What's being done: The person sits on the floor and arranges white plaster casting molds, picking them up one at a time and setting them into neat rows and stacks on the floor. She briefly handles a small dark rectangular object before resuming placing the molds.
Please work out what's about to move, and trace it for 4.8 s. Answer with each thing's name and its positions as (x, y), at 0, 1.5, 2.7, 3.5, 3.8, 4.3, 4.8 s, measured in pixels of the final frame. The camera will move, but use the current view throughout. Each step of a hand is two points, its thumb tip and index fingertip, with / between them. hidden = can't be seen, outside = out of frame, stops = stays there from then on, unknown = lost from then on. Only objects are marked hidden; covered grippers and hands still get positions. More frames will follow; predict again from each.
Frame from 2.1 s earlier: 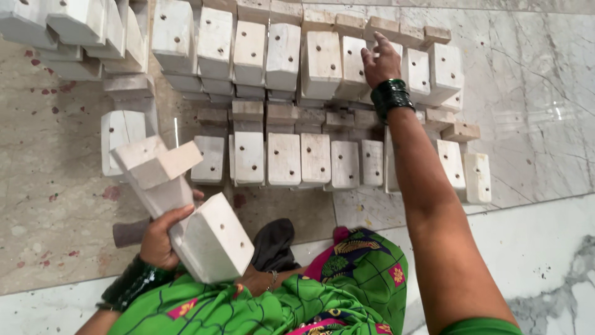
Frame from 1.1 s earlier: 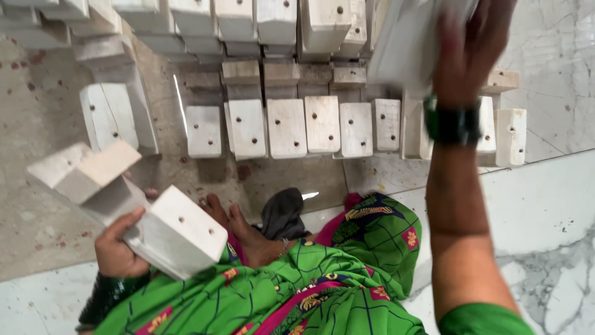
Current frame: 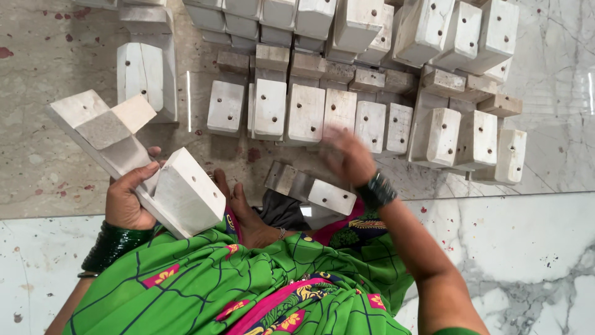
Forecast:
large white mold with tan block: (144, 167) (141, 161) (134, 166) (113, 178) (112, 172) (147, 159) (150, 164)
white plaster mold with two holes: (495, 33) (495, 33) (495, 33) (496, 29) (554, 35) (300, 148) (350, 113)
wide cream plaster mold: (359, 22) (401, 118) (413, 122) stops
left hand: (150, 168)/(149, 150) (151, 164)/(144, 140) (142, 168)/(132, 141) (119, 186)/(118, 175) (129, 193)/(123, 173) (153, 156)/(140, 135) (156, 163)/(142, 137)
right hand: (326, 151)/(320, 133) (374, 137)/(397, 114) (440, 81)/(475, 60) (490, 39)/(529, 33) (556, 64)/(570, 59) (326, 172)/(335, 144) (321, 146)/(343, 122)

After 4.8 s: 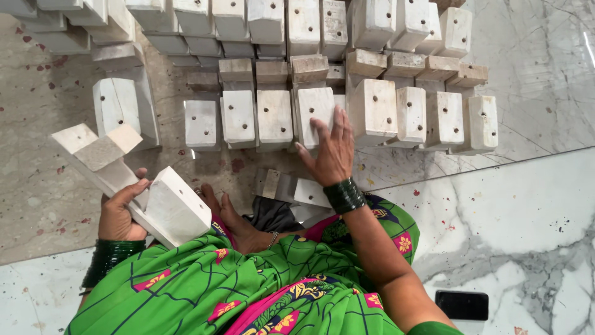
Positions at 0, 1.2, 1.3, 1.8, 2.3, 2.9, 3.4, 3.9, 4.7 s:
large white mold with tan block: (138, 188) (137, 189) (137, 189) (138, 189) (145, 179) (151, 182) (143, 200) (141, 220) (152, 211)
narrow white plaster mold: (293, 189) (293, 189) (293, 189) (293, 189) (284, 187) (284, 190) (337, 90) (328, 14) (318, 14)
white plaster mold with two holes: (313, 107) (337, 104) (337, 104) (326, 119) stops
left hand: (142, 186)/(127, 164) (142, 189)/(127, 168) (141, 189)/(126, 169) (144, 187)/(129, 167) (154, 183)/(138, 165) (152, 186)/(132, 163) (147, 198)/(133, 182) (144, 217)/(137, 205) (152, 207)/(145, 196)
right hand: (298, 145)/(314, 118) (318, 136)/(329, 108) (316, 139)/(331, 109) (299, 181)/(297, 160) (302, 204)/(297, 167) (296, 196)/(294, 161) (356, 76)/(358, 42) outside (314, 36)/(324, 3)

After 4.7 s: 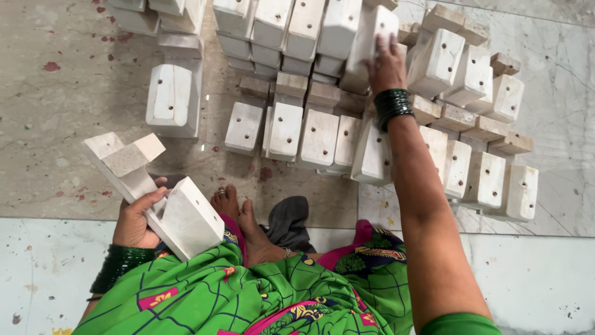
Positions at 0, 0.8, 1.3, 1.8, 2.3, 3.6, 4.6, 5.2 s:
large white mold with tan block: (158, 197) (156, 202) (151, 204) (154, 205) (188, 176) (435, 29) (439, 58) (439, 58)
left hand: (160, 193)/(155, 180) (158, 197)/(150, 183) (152, 200)/(148, 188) (154, 201)/(148, 188) (183, 171)/(193, 157) (184, 182)/(204, 173) (172, 193)/(191, 186) (230, 210)/(247, 198)
right hand: (361, 62)/(379, 33) (368, 66)/(382, 37) (338, 28)/outside (327, 67)/(338, 35) (286, 162)/(281, 111) (425, 45)/(451, 6) (407, 89)/(407, 70) (248, 214)/(237, 201)

